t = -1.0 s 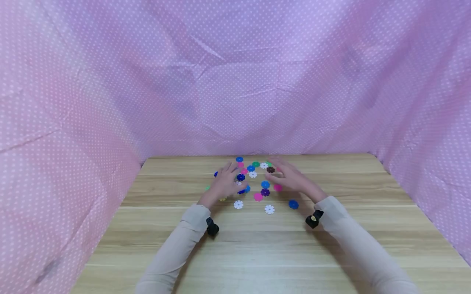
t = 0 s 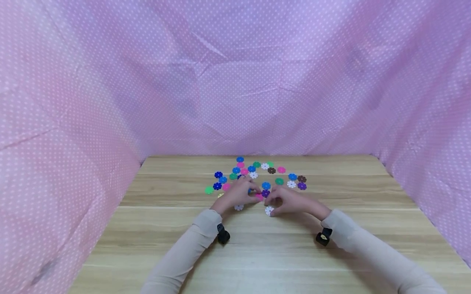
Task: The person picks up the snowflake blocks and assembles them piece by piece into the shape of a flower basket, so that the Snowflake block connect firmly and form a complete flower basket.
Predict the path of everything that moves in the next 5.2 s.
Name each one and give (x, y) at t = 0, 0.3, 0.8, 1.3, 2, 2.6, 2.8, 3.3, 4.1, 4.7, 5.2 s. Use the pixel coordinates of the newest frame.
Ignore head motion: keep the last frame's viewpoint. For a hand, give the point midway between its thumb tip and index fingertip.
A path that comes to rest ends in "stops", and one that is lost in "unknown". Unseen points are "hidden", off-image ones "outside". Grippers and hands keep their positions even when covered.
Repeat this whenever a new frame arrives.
pink snowflake block: (260, 198) (259, 197) (257, 186) (255, 168) (253, 164) (255, 163) (251, 160) (245, 159) (251, 163) stops
white snowflake block: (269, 211) (270, 210) (271, 191) (265, 166) (260, 161) (259, 161) (256, 164) (249, 165) (252, 168) stops
dark purple snowflake block: (266, 194) (266, 194) (266, 194) (266, 194) (266, 194) (266, 194) (266, 194) (265, 193) (263, 170) (259, 163) (257, 162)
left hand: (260, 199) (259, 199) (257, 185) (252, 166) (251, 162) (253, 160) (249, 158) (243, 156) (248, 162) stops
right hand: (267, 213) (268, 212) (267, 192) (263, 166) (258, 161) (259, 161) (254, 164) (260, 190) (263, 170) (258, 162) (256, 162)

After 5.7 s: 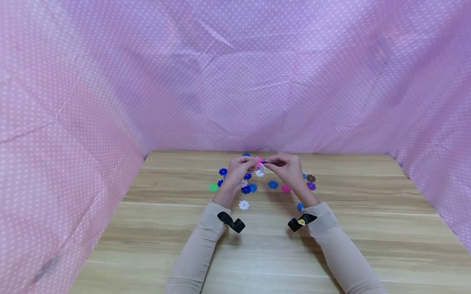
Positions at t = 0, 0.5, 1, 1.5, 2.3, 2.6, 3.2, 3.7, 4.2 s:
white snowflake block: (261, 168) (258, 164) hidden hidden (248, 166) (251, 167) (256, 166) (256, 167) hidden
dark purple snowflake block: (265, 163) (263, 162) (253, 163) (254, 165) (254, 166) (256, 167) (261, 165) (261, 166) hidden
blue snowflake block: (273, 185) (273, 185) (273, 185) (272, 184) (263, 161) (262, 161) (263, 159) (263, 161) (259, 159)
right hand: (264, 164) (260, 163) (268, 181) (271, 187) (265, 160) (264, 161) (265, 161) (265, 162) (259, 161)

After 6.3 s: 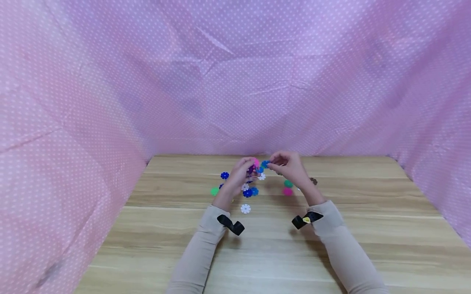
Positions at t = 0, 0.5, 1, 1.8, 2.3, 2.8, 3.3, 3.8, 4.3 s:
blue snowflake block: (258, 170) (259, 168) (255, 167) (249, 165) (248, 167) (253, 170) (255, 172) hidden hidden
blue snowflake block: (266, 164) (263, 163) (262, 162) (254, 164) (252, 166) (260, 169) (260, 172) stops
pink snowflake block: (288, 192) (288, 192) (288, 192) (288, 192) (288, 192) (285, 192) (278, 170) (270, 166) (269, 169)
right hand: (268, 164) (265, 163) (264, 162) (278, 173) (284, 189) (285, 195) (278, 173) (270, 167) (269, 170)

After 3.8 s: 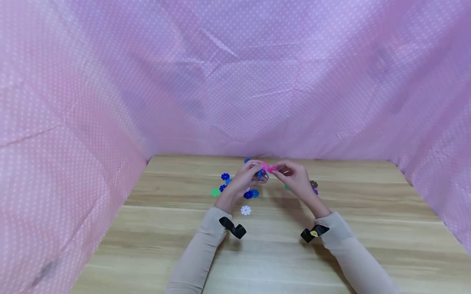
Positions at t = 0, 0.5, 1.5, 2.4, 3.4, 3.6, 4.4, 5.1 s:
pink snowflake block: (265, 167) (266, 168) (243, 160) (253, 165) (267, 173) (267, 173) (266, 169) (266, 169)
white snowflake block: hidden (257, 166) (235, 155) (247, 158) (260, 164) stops
blue snowflake block: (261, 174) (260, 177) (240, 166) hidden (261, 178) (261, 178) (260, 175) hidden
pink snowflake block: (272, 169) (271, 172) (248, 164) (255, 171) (267, 177) stops
white snowflake block: (246, 210) (246, 210) (246, 210) (265, 203) (274, 172) (274, 172) (272, 168) (271, 167)
left hand: (262, 166) (263, 168) (241, 157) (250, 158) (264, 164) (264, 165) (263, 162) (262, 160)
right hand: (272, 170) (271, 173) (254, 201) (263, 205) (274, 172) (274, 172) (270, 168) (269, 167)

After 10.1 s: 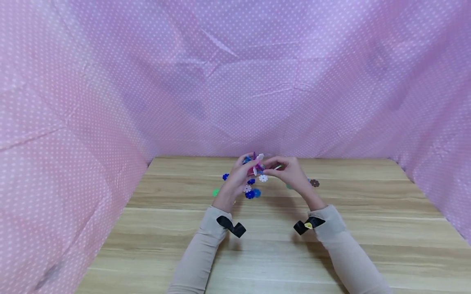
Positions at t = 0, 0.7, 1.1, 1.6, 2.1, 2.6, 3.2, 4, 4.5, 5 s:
pink snowflake block: (258, 165) (251, 162) (252, 163) (252, 164) (258, 166) (258, 167) (259, 166) (258, 165) (252, 163) (246, 158)
pink snowflake block: (251, 171) hidden hidden hidden (250, 172) (250, 172) (250, 171) hidden hidden (235, 157)
white snowflake block: (255, 171) (248, 169) (249, 169) (249, 170) (254, 172) (255, 172) (255, 171) (255, 170) (246, 167) hidden
white snowflake block: (302, 188) (302, 188) (303, 188) (300, 189) (272, 163) (265, 163) (265, 163) (263, 163) (257, 164) hidden
right hand: (263, 168) (305, 187) (304, 190) (299, 188) (272, 163) (266, 163) (265, 163) (264, 163) (259, 165) (289, 177)

